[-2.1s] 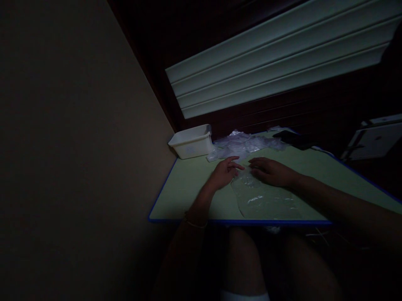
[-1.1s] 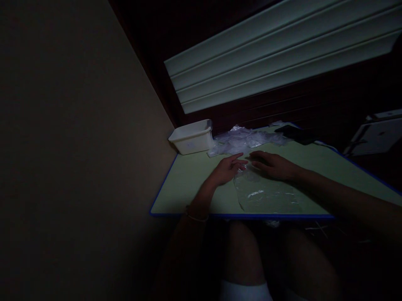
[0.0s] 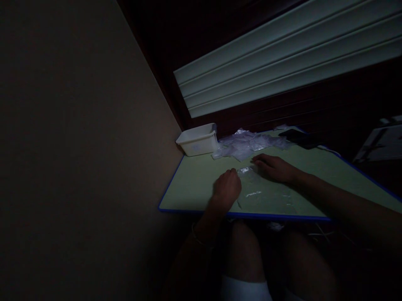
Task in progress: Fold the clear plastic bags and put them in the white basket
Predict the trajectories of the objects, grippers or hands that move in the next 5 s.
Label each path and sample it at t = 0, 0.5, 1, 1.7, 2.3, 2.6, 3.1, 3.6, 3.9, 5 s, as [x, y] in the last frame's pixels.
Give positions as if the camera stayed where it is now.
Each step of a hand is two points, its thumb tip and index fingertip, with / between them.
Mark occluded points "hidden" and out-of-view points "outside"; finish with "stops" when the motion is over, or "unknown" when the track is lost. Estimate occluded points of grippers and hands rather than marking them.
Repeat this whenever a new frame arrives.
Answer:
left hand: [236, 177]/[236, 178] [239, 178]/[239, 179] [240, 181]/[238, 181] [239, 168]/[238, 173] [240, 169]/[236, 168] [236, 170]/[233, 173] [238, 183]/[235, 185] [242, 197]/[233, 199] [237, 204]/[236, 191] [244, 176]/[250, 174]

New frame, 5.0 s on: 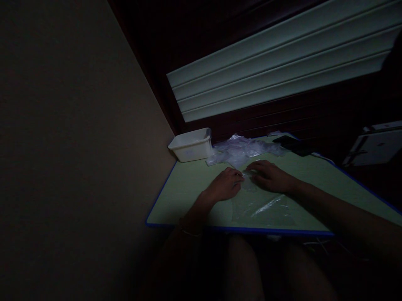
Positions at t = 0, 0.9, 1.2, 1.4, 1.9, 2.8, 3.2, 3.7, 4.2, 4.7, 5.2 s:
left hand: [240, 184]/[246, 182] [239, 187]/[248, 182] [239, 188]/[247, 182] [239, 188]/[247, 182] [240, 188]/[248, 182] [240, 187]/[248, 182] [240, 187]/[248, 178] [239, 188]/[251, 184] [239, 187]/[251, 183] [252, 182]/[259, 177] [249, 183]/[258, 180]
right hand: [253, 177]/[246, 171] [260, 162]/[254, 159] [264, 161]/[262, 159] [261, 165]/[262, 163] unknown

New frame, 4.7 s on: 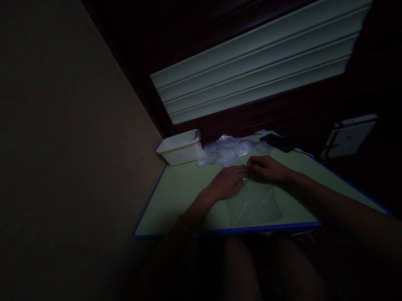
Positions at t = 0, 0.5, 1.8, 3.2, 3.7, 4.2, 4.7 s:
clear plastic bag: [252, 202] [251, 203] [250, 204] [248, 201] [247, 200] [245, 199] [243, 200]
left hand: [242, 181]/[249, 176] [240, 183]/[248, 179] [246, 188]/[251, 182] [228, 174]/[230, 175] [223, 175]/[224, 178] [225, 176]/[227, 177] [225, 175]/[227, 176]
right hand: [252, 168]/[249, 171] [253, 167]/[253, 171] [260, 192]/[260, 191] [272, 184]/[269, 183] [251, 175]/[259, 176] [241, 168]/[242, 170] [246, 176]/[241, 173]

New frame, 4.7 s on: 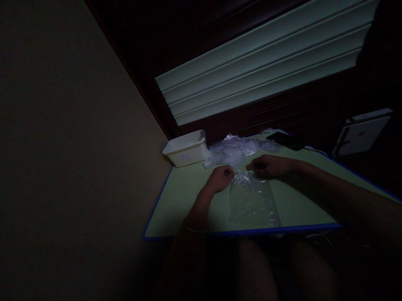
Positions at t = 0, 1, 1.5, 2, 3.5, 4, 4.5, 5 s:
clear plastic bag: [252, 200] [247, 198] [242, 183] [240, 160] [239, 192] [236, 188] [234, 189] [234, 192]
left hand: [233, 175]/[235, 176] [237, 171]/[238, 171] [226, 158]/[229, 163] [228, 163]/[228, 164] [243, 171]/[241, 175] [235, 164]/[235, 168] [235, 164]/[234, 167] [240, 163]/[239, 166]
right hand: [255, 175]/[249, 172] [249, 174]/[256, 180] [252, 164]/[257, 169] unknown

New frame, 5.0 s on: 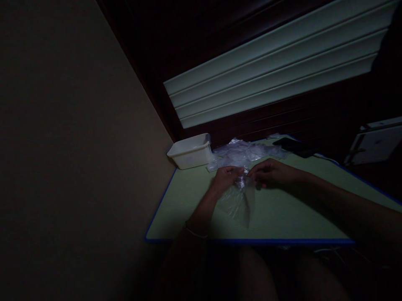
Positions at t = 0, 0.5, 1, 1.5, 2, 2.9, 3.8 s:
clear plastic bag: [238, 198] [239, 201] [240, 196] [238, 195] [236, 189] [236, 190] [239, 189]
right hand: [252, 177]/[250, 180] [251, 176]/[249, 179] [249, 174]/[250, 176] [248, 171]/[250, 171] [255, 169]/[251, 161] [250, 167]/[253, 170] [250, 164]/[251, 167]

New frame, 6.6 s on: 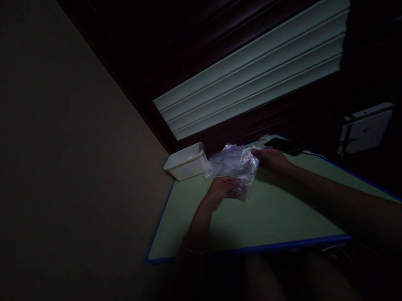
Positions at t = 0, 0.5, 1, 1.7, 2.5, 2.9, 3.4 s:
clear plastic bag: [244, 174] [245, 172] [245, 172] [240, 178] [235, 172] stops
left hand: [240, 181]/[240, 183] [240, 182]/[242, 185] [236, 177]/[237, 176] [234, 172]/[242, 172] [224, 168]/[234, 166] [216, 165]/[228, 162] [216, 166]/[230, 164]
right hand: [251, 151]/[252, 156] [252, 150]/[253, 153] [251, 151]/[252, 157] [245, 156]/[245, 163] [240, 169]/[244, 176] [240, 180]/[244, 185] [243, 165]/[240, 169]

